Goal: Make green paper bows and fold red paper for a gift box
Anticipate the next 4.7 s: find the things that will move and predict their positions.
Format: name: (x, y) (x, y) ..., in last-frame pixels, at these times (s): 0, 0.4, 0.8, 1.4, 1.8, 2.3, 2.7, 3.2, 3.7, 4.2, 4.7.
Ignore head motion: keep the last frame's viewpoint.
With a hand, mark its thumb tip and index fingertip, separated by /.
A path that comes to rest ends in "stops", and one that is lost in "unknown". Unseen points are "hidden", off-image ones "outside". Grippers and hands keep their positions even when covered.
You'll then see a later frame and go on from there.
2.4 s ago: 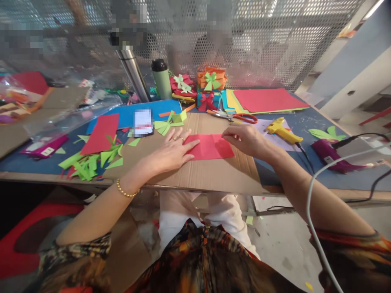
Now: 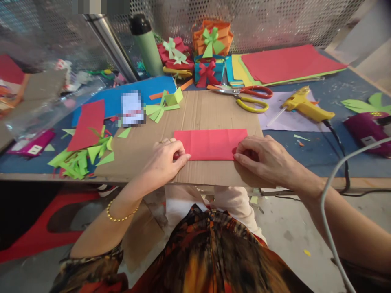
left hand: (186, 154)/(180, 160) (186, 154)/(179, 159) (186, 152)/(180, 159) (186, 152)/(182, 156) (185, 150)/(186, 154) (190, 157)/(223, 152) (194, 158)/(222, 153) (194, 158)/(222, 154) (197, 162)/(222, 154) (182, 152)/(185, 150) (170, 152)/(175, 152)
right hand: (236, 154)/(239, 159) (237, 153)/(239, 158) (237, 153)/(238, 158) (238, 154)/(239, 156) (245, 153)/(246, 155) (250, 151)/(247, 153) (251, 158)/(239, 149) (240, 174)/(238, 160) (240, 173)/(236, 162) (214, 178)/(213, 157) (214, 177)/(213, 159)

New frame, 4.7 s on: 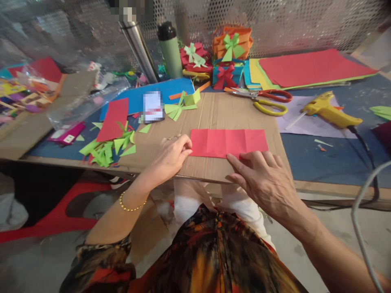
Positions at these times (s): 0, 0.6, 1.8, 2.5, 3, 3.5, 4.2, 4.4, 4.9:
left hand: (186, 148)/(190, 148) (228, 179)/(224, 150) (233, 182)/(220, 155) (223, 179)/(215, 155) (216, 180)/(211, 155) (215, 178)/(206, 154) (232, 187)/(223, 152) (226, 182)/(216, 153) (231, 184)/(222, 153)

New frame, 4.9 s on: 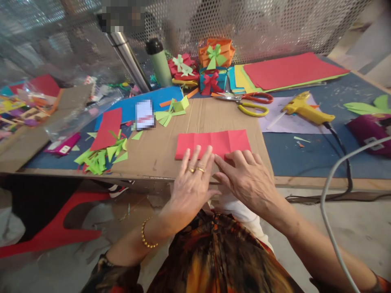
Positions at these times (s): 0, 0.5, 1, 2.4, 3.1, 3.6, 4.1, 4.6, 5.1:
left hand: (219, 184)/(209, 154) (213, 178)/(212, 156) (218, 179)/(213, 156) (180, 158)/(176, 163) (181, 157)/(178, 162) (177, 157)/(178, 158) (181, 167)/(186, 159) (211, 186)/(192, 159) (192, 180)/(180, 158)
right hand: (216, 171)/(215, 160) (235, 175)/(236, 157) (223, 176)/(225, 159) (210, 180)/(213, 158) stops

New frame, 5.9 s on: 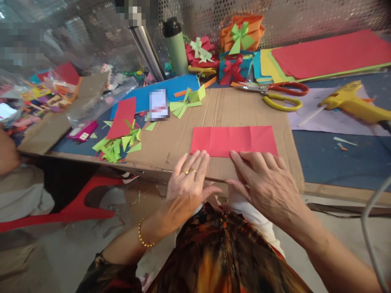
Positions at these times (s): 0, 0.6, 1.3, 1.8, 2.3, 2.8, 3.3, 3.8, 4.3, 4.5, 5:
creased red paper strip: (233, 142) (233, 141) (233, 140) (231, 139) (230, 137) stops
left hand: (220, 183)/(213, 153) (240, 199)/(225, 157) (247, 189)/(235, 152) (251, 193)/(239, 154) (261, 188)/(248, 157) (263, 187)/(246, 156) (252, 182)/(246, 156) (247, 178)/(247, 156) (249, 181)/(250, 157) (247, 180)/(247, 157) (246, 176)/(247, 157)
right hand: (227, 178)/(231, 153) (226, 176)/(231, 155) (279, 180)/(286, 165) (276, 167)/(269, 166) (270, 153)/(264, 157) (259, 144)/(259, 148) (256, 163)/(249, 158) (256, 161)/(256, 162) (265, 152)/(263, 157) (258, 145)/(260, 151) (254, 145)/(258, 147)

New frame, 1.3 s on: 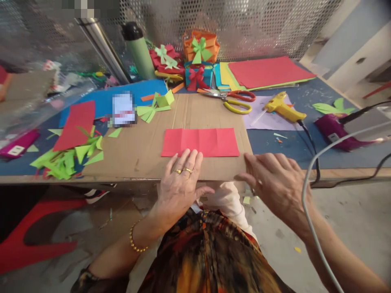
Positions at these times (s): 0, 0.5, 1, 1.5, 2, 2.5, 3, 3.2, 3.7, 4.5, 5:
left hand: (216, 185)/(203, 153) (219, 189)/(207, 154) (227, 183)/(215, 157) (228, 181)/(213, 155) (221, 179)/(213, 156) (216, 176)/(213, 156) (218, 178)/(216, 156) (216, 177)/(214, 156) (215, 174)/(214, 157) (215, 173)/(215, 155) (217, 176)/(215, 156)
right hand: (239, 173)/(244, 160) (236, 163)/(232, 163) (230, 151)/(227, 155) (222, 144)/(223, 148) (220, 161)/(215, 157) (220, 159)/(221, 160) (226, 151)/(226, 155) (221, 145)/(224, 150) (219, 145)/(223, 147) stops

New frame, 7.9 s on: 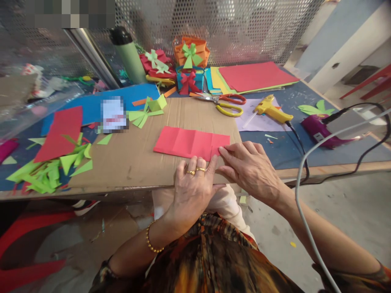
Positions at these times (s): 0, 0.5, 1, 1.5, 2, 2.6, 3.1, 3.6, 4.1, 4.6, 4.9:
left hand: (223, 182)/(213, 156) (219, 183)/(216, 159) (222, 180)/(211, 159) (234, 183)/(212, 152) (233, 186)/(213, 152) (231, 185)/(212, 152) (230, 184)/(213, 153) (229, 183)/(212, 152) (229, 184)/(213, 152) (212, 154)/(207, 159) (215, 158)/(212, 164)
right hand: (217, 169)/(217, 152) (217, 169)/(218, 153) (216, 169)/(219, 154) (215, 169)/(220, 154) (239, 148)/(244, 155) (231, 145)/(239, 151) (222, 153)/(230, 155) (223, 151)/(233, 153) (222, 150)/(231, 151) (223, 151)/(230, 154) (222, 150)/(227, 153)

